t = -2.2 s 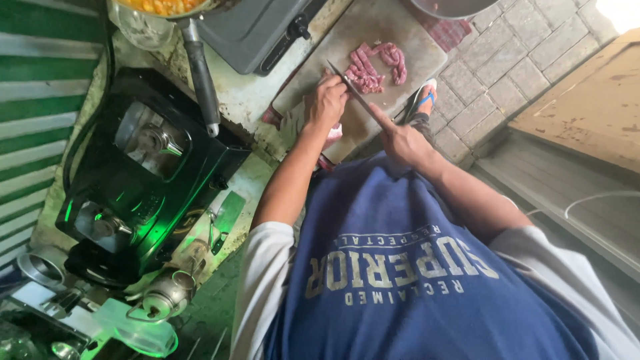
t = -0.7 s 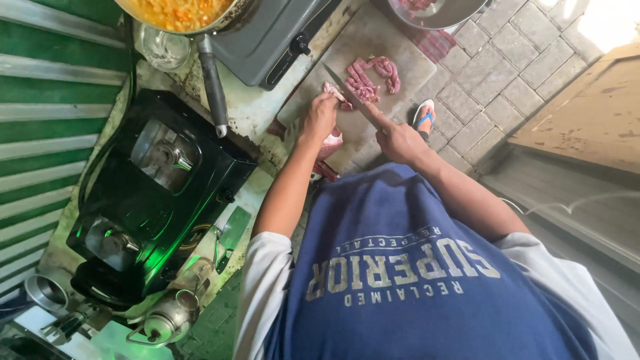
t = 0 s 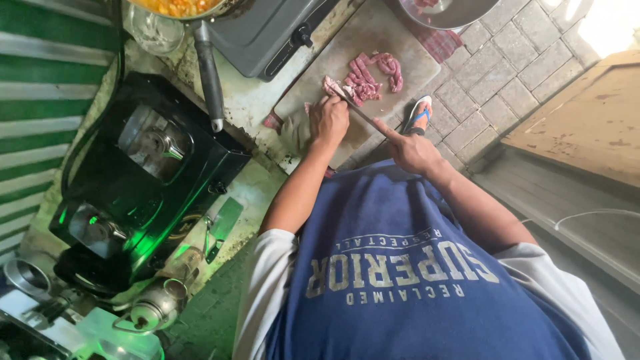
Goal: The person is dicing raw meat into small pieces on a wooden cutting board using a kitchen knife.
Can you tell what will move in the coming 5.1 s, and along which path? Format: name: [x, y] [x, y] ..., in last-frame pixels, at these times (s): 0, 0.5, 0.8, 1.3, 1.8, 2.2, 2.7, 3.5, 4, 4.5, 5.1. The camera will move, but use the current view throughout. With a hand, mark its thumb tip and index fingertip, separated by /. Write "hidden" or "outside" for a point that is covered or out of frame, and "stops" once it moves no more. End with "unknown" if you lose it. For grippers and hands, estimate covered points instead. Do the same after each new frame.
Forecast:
kitchen knife: [368, 119] [360, 114] [350, 110] [409, 102] [411, 105] [413, 110] [411, 109] [416, 108] [403, 106] [396, 107] [386, 106]
bunch of raw meat strips: [362, 82] [362, 82] [362, 82] [362, 82] [362, 80] [365, 79] [368, 83] [354, 82] [361, 87] [364, 91] [361, 95]
left hand: [345, 108]/[345, 110] [347, 110]/[346, 114] [345, 109]/[345, 113] [346, 98]/[345, 103] [357, 107]/[357, 107] [362, 102]/[360, 99] [370, 104]/[372, 102] [362, 91]/[362, 76] [366, 102]/[357, 71] [372, 101]/[369, 89] [368, 100]/[368, 88]
right hand: [391, 146]/[377, 119] [387, 137]/[363, 113] [383, 134]/[357, 108] [420, 143]/[419, 105] [421, 151]/[426, 116] [419, 153]/[423, 117] [417, 151]/[422, 113] [420, 149]/[426, 111] [414, 148]/[416, 112] [408, 147]/[410, 110] [405, 141]/[396, 115]

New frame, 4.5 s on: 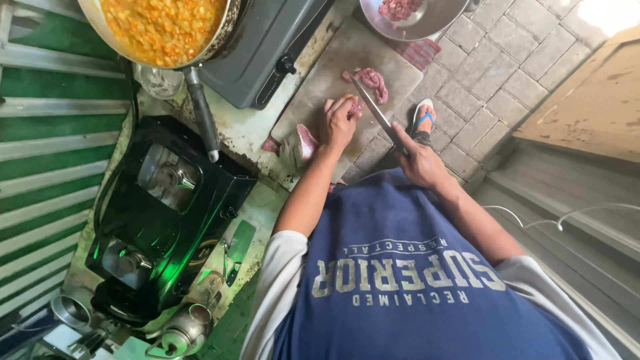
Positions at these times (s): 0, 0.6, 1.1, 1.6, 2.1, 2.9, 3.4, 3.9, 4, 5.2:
kitchen knife: [381, 119] [372, 118] [367, 118] [361, 103] [367, 123] [357, 109] [366, 115] [365, 130] [358, 124] [364, 115]
bunch of raw meat strips: [353, 107] [350, 111] [349, 108] [352, 105] [346, 116] stops
left hand: [362, 115]/[356, 104] [356, 115]/[354, 103] [357, 110]/[356, 99] [357, 110]/[355, 108] [353, 115]/[354, 114] [354, 115]/[350, 115] [350, 119]/[347, 116] [346, 122]/[343, 121] stops
right hand: [398, 155]/[394, 120] [395, 149]/[383, 126] [398, 149]/[378, 120] [397, 136]/[368, 115] [399, 154]/[379, 124] [387, 142]/[365, 114] [398, 152]/[376, 121] [400, 166]/[377, 134] [392, 159]/[368, 129] [392, 153]/[376, 116]

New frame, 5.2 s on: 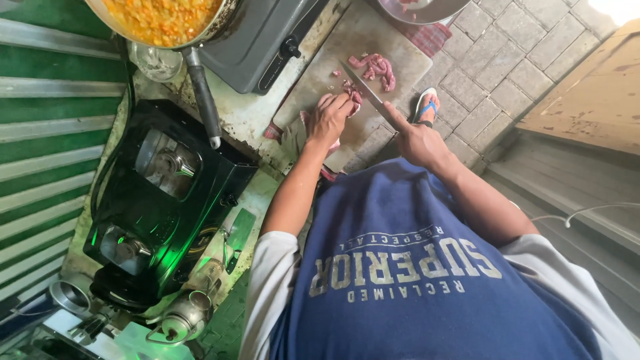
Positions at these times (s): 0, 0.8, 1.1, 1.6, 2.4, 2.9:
kitchen knife: [374, 99] [365, 113] [365, 115] [350, 98] [356, 100] [377, 89]
right hand: [401, 140]/[387, 100] [403, 148]/[380, 117] [405, 146]/[379, 120] [384, 127]/[358, 100] [391, 134]/[369, 107] [399, 124]/[387, 93]

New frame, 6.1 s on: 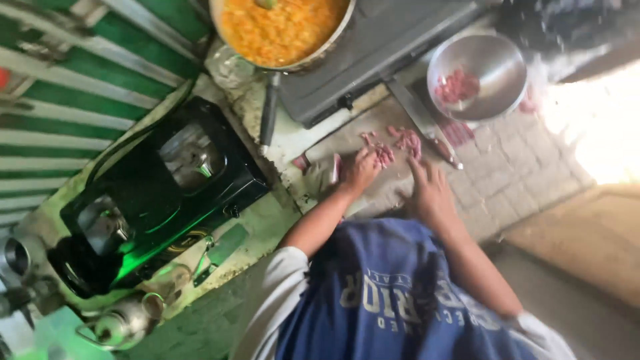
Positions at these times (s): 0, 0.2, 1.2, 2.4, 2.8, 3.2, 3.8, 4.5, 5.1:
kitchen knife: [424, 122] [424, 122] [405, 174] [373, 156] [373, 158] [381, 163] [400, 159] [410, 169] [404, 159]
left hand: [379, 161]/[375, 158] [383, 171]/[379, 160] [377, 171]/[373, 167] [372, 168]/[370, 168] [373, 168]/[370, 168] [371, 168]/[367, 166] [375, 169]/[371, 168] [389, 167]/[382, 145] [383, 157]/[377, 131]
right hand: [397, 188]/[411, 154] [415, 174]/[428, 152] [411, 194]/[413, 181] [391, 192]/[384, 172] [394, 196]/[386, 174] [400, 196]/[394, 176] [419, 196]/[416, 173] [425, 199]/[420, 179] [413, 193]/[412, 172]

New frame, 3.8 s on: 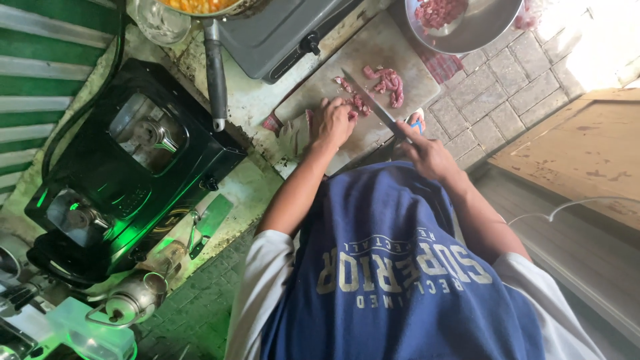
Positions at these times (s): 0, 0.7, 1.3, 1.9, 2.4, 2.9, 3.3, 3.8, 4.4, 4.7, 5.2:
kitchen knife: [380, 111] [392, 117] [385, 108] [380, 109] [398, 101] [523, 71] [540, 51] [421, 118] [393, 131] [386, 127] [391, 122]
bunch of raw meat strips: [351, 116] [353, 115] [356, 114] [356, 114] [356, 114] [355, 111] [355, 109] [355, 107] [366, 108] stops
handful of diced raw meat: [361, 103] [365, 99] [355, 94] [350, 84] [358, 72] outside [442, 5] stops
left hand: [354, 119]/[349, 118] [370, 115]/[359, 90] [362, 103]/[352, 73] [355, 93]/[351, 77] [369, 81]/[362, 64] [456, 4]/outside [428, 11]/[410, 34] [358, 111]/[351, 101] [374, 112]/[358, 106] [376, 113]/[369, 108] [375, 110]/[372, 107]
right hand: [404, 147]/[399, 121] [410, 147]/[405, 125] [398, 143]/[395, 118] [389, 136]/[385, 114] [401, 141]/[401, 111] [495, 135]/[513, 102] [539, 120]/[536, 88] [454, 148]/[443, 118] [426, 158]/[421, 128] [420, 157]/[407, 134] [426, 154]/[415, 134]

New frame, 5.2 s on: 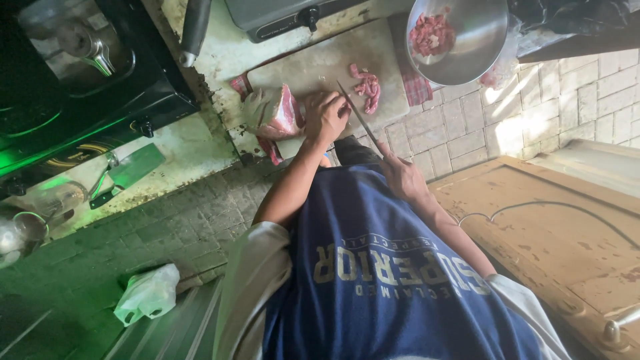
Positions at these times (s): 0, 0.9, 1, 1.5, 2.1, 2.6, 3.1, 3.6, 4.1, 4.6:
kitchen knife: [364, 123] [354, 104] [357, 105] [359, 126] [340, 103] [357, 111] [355, 126] [336, 105] [362, 98] [352, 123]
left hand: [349, 107]/[347, 104] [345, 113]/[344, 112] [345, 112]/[345, 111] [340, 108]/[341, 108] [338, 109]/[341, 112] [340, 114]/[340, 107] [337, 109]/[338, 106] [337, 113]/[335, 117] [338, 112]/[339, 110] [335, 116]/[334, 111]
right hand: [383, 164]/[379, 143] [372, 145]/[365, 117] [376, 148]/[368, 121] [379, 166]/[370, 141] [362, 139]/[351, 112] [377, 154]/[371, 127] [380, 167]/[369, 142] [362, 143]/[350, 118] [377, 143]/[375, 111] [379, 162]/[366, 138]

